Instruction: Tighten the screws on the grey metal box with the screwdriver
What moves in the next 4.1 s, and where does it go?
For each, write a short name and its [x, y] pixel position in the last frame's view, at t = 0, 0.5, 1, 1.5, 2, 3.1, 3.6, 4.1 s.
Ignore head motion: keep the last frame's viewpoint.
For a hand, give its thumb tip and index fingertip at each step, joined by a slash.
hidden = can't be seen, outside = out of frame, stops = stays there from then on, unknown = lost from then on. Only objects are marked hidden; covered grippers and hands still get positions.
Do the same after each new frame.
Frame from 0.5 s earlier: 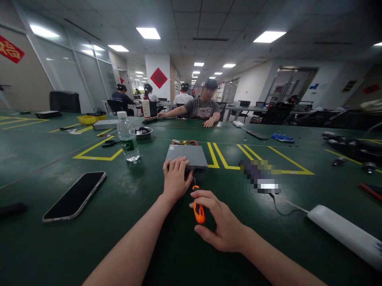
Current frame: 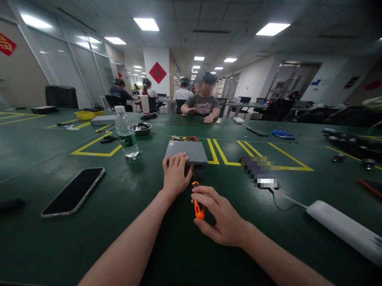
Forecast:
orange and black screwdriver: [198, 198] [194, 200] [194, 199] [203, 197] [205, 195] [206, 192] [203, 196] [223, 193]
right hand: [196, 221]/[192, 199] [193, 225]/[187, 203] [193, 223]/[189, 204] [196, 213]/[197, 201] [204, 201]/[201, 195] [204, 200]/[202, 193] [203, 204]/[197, 196] [219, 196]/[218, 195]

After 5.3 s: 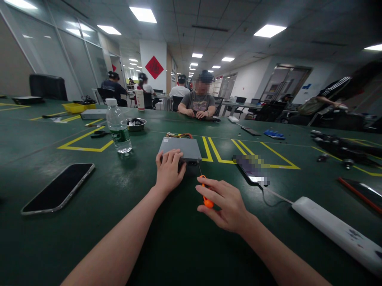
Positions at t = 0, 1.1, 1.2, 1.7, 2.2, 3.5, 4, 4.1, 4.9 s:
right hand: [200, 206]/[197, 190] [208, 204]/[199, 191] [206, 204]/[203, 192] [203, 207]/[201, 192] [202, 206]/[201, 193] [204, 202]/[201, 187] [205, 194]/[201, 190] [207, 190]/[206, 188] [204, 190]/[204, 186]

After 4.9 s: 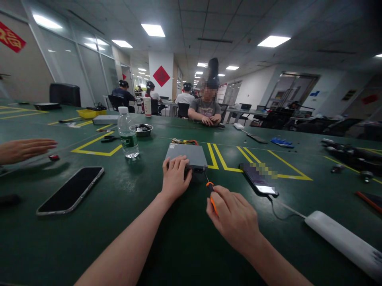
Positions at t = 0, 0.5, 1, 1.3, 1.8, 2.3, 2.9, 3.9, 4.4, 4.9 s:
orange and black screwdriver: [213, 195] [208, 198] [205, 194] [200, 195] stops
right hand: [211, 199]/[211, 195] [206, 199]/[209, 200] [204, 196]/[205, 196] [198, 205]/[195, 206] [196, 205]/[195, 202] [195, 206]/[194, 202] [201, 205]/[191, 200] [199, 205]/[186, 201] [200, 203]/[187, 200] [203, 205]/[192, 200]

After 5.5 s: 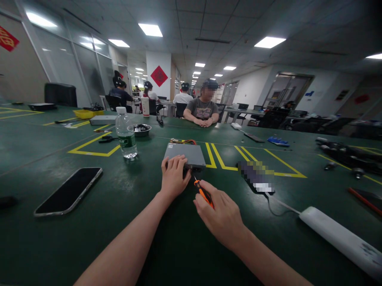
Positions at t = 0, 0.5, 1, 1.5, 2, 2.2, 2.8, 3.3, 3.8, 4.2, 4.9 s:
orange and black screwdriver: [202, 192] [201, 194] [198, 195] [198, 197] [210, 198] [218, 195] [217, 192] [210, 196] [213, 192] [217, 191] [218, 189]
right hand: [201, 201]/[196, 197] [200, 203]/[191, 199] [199, 204]/[192, 201] [199, 200]/[196, 196] [208, 202]/[209, 199] [216, 199]/[217, 196] [215, 195]/[215, 193] [210, 207]/[205, 194] [215, 205]/[207, 191] [216, 199]/[211, 194] [216, 198]/[210, 192]

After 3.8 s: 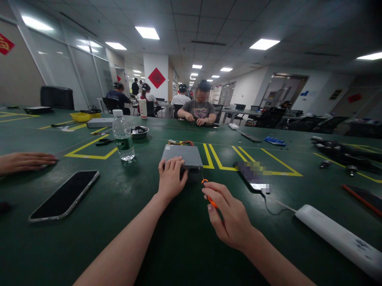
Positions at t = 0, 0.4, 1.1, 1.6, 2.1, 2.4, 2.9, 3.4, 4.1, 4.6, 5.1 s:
orange and black screwdriver: [209, 192] [212, 191] [214, 190] [212, 187] [211, 187] [209, 187] [213, 186] [209, 187] [211, 193] [208, 192] [206, 186]
right hand: [211, 205]/[203, 191] [212, 199]/[207, 194] [211, 198]/[206, 192] [212, 196]/[209, 190] [210, 194]/[211, 189] [210, 196]/[206, 190] [211, 193]/[211, 190] [212, 197]/[211, 194] [212, 200]/[203, 194] stops

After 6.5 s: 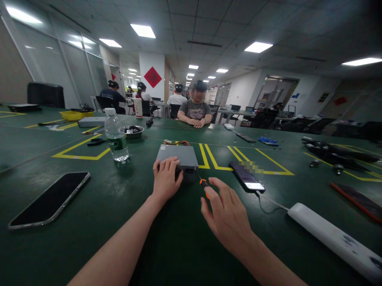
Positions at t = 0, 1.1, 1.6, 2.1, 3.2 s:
orange and black screwdriver: [206, 186] [194, 188] [187, 203] [188, 197] [187, 198]
right hand: [207, 196]/[205, 189] [199, 200]/[194, 196] [187, 213]/[175, 207] [182, 213]/[179, 201] [187, 218]/[182, 205]

